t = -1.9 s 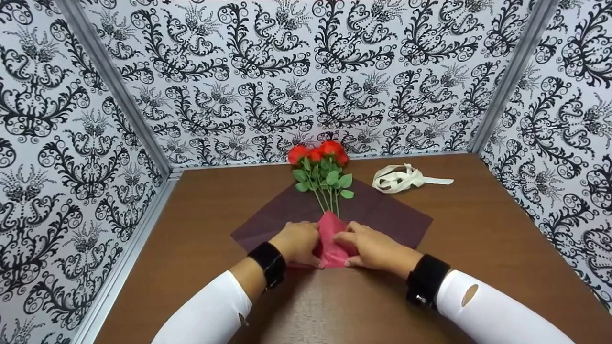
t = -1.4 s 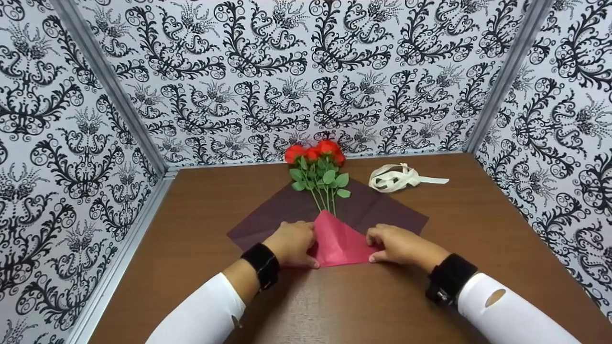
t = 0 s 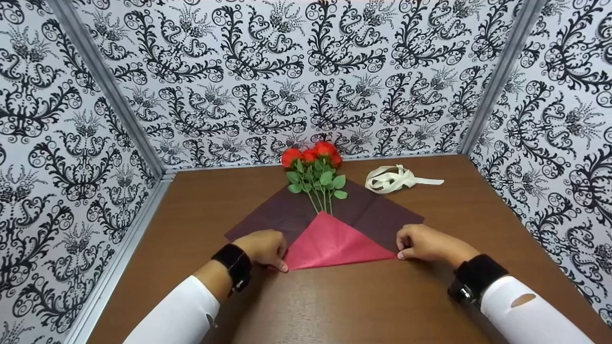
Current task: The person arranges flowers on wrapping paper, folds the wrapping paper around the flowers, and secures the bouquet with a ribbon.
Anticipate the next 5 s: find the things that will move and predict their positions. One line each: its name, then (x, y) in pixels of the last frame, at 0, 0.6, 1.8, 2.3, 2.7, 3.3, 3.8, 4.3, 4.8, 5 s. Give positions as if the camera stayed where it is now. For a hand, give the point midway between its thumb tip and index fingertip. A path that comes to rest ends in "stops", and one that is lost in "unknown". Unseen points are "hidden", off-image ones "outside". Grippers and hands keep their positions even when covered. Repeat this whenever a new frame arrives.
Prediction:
red and maroon wrapping paper: (326, 226) (326, 225) (327, 224) (331, 223) (343, 219) (342, 209) (342, 210) (348, 213) stops
left hand: (284, 270) (283, 270) (288, 260) (285, 249) (317, 231) (349, 232) (356, 238) (344, 244) stops
right hand: (403, 257) (370, 252) (333, 258) (334, 258) (334, 258) (360, 252) (359, 209) (370, 226) (371, 221) (356, 235)

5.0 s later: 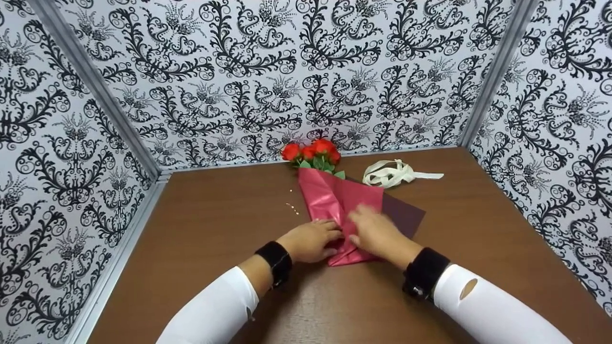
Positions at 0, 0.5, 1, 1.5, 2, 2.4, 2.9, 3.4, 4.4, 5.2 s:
left hand: (342, 247) (335, 243) (320, 227) (307, 205) (305, 196) (307, 204) (314, 228) (314, 227) (338, 243) (339, 250)
right hand: (354, 233) (344, 252) (340, 252) (334, 254) (333, 253) (334, 253) (333, 254) (336, 262) (343, 274) (378, 254)

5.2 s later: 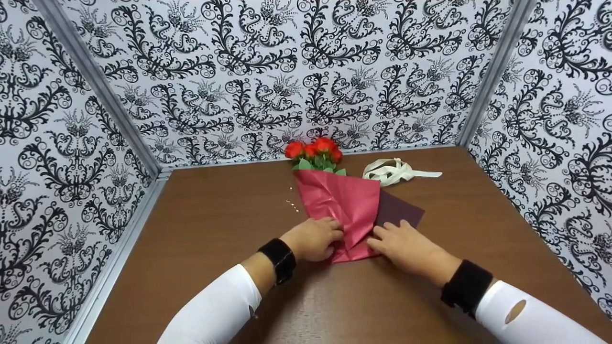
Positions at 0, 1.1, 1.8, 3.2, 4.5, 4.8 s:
red and maroon wrapping paper: (348, 209) (347, 207) (334, 205) (340, 203) (323, 208) (319, 208)
left hand: (339, 247) (341, 249) (340, 253) (340, 227) (323, 256) (318, 262)
right hand: (377, 251) (388, 238) (358, 231) (363, 214) (341, 229) (337, 236)

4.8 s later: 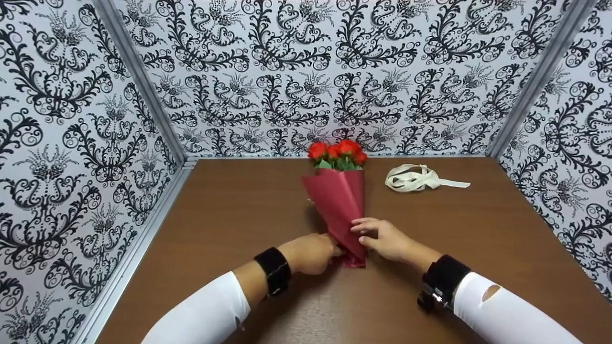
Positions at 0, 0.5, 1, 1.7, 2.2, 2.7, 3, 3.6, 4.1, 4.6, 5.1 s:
left hand: (337, 263) (337, 258) (334, 250) (355, 257) (356, 259) stops
right hand: (357, 238) (349, 248) (352, 253) (368, 281) (376, 272) (368, 246) (367, 242) (364, 224) (365, 219) (370, 249) (369, 232)

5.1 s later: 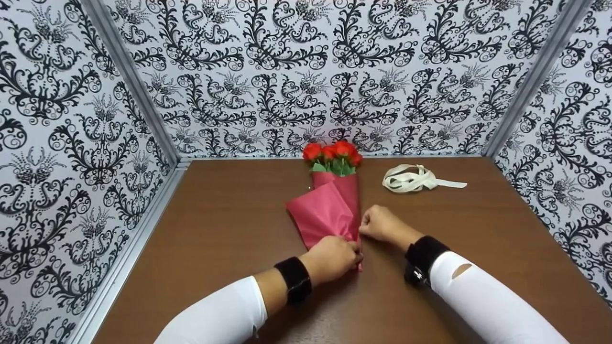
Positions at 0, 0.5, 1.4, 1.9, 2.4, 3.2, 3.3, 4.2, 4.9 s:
left hand: (356, 265) (357, 265) (353, 265) (352, 265) (353, 262) (352, 263) (351, 264) (347, 261) (335, 249)
right hand: (367, 234) (365, 209) unknown

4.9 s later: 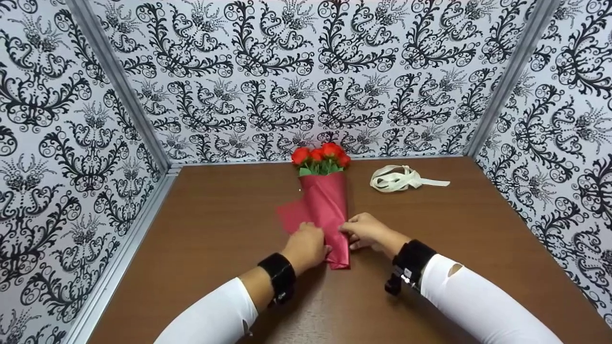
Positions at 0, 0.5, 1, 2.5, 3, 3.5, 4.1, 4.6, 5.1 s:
bunch of red roses: (321, 159) (320, 158) (321, 158) (463, 144) (445, 149) stops
red and maroon wrapping paper: (324, 213) (325, 212) (328, 212) (469, 200) (465, 203) stops
left hand: (325, 248) (328, 245) (334, 246) (327, 236) (327, 236) (328, 237) (328, 237) (325, 237) (327, 222)
right hand: (342, 233) (337, 232) (340, 236) (484, 221) (487, 222) (488, 222) (462, 189) (389, 194) (369, 201)

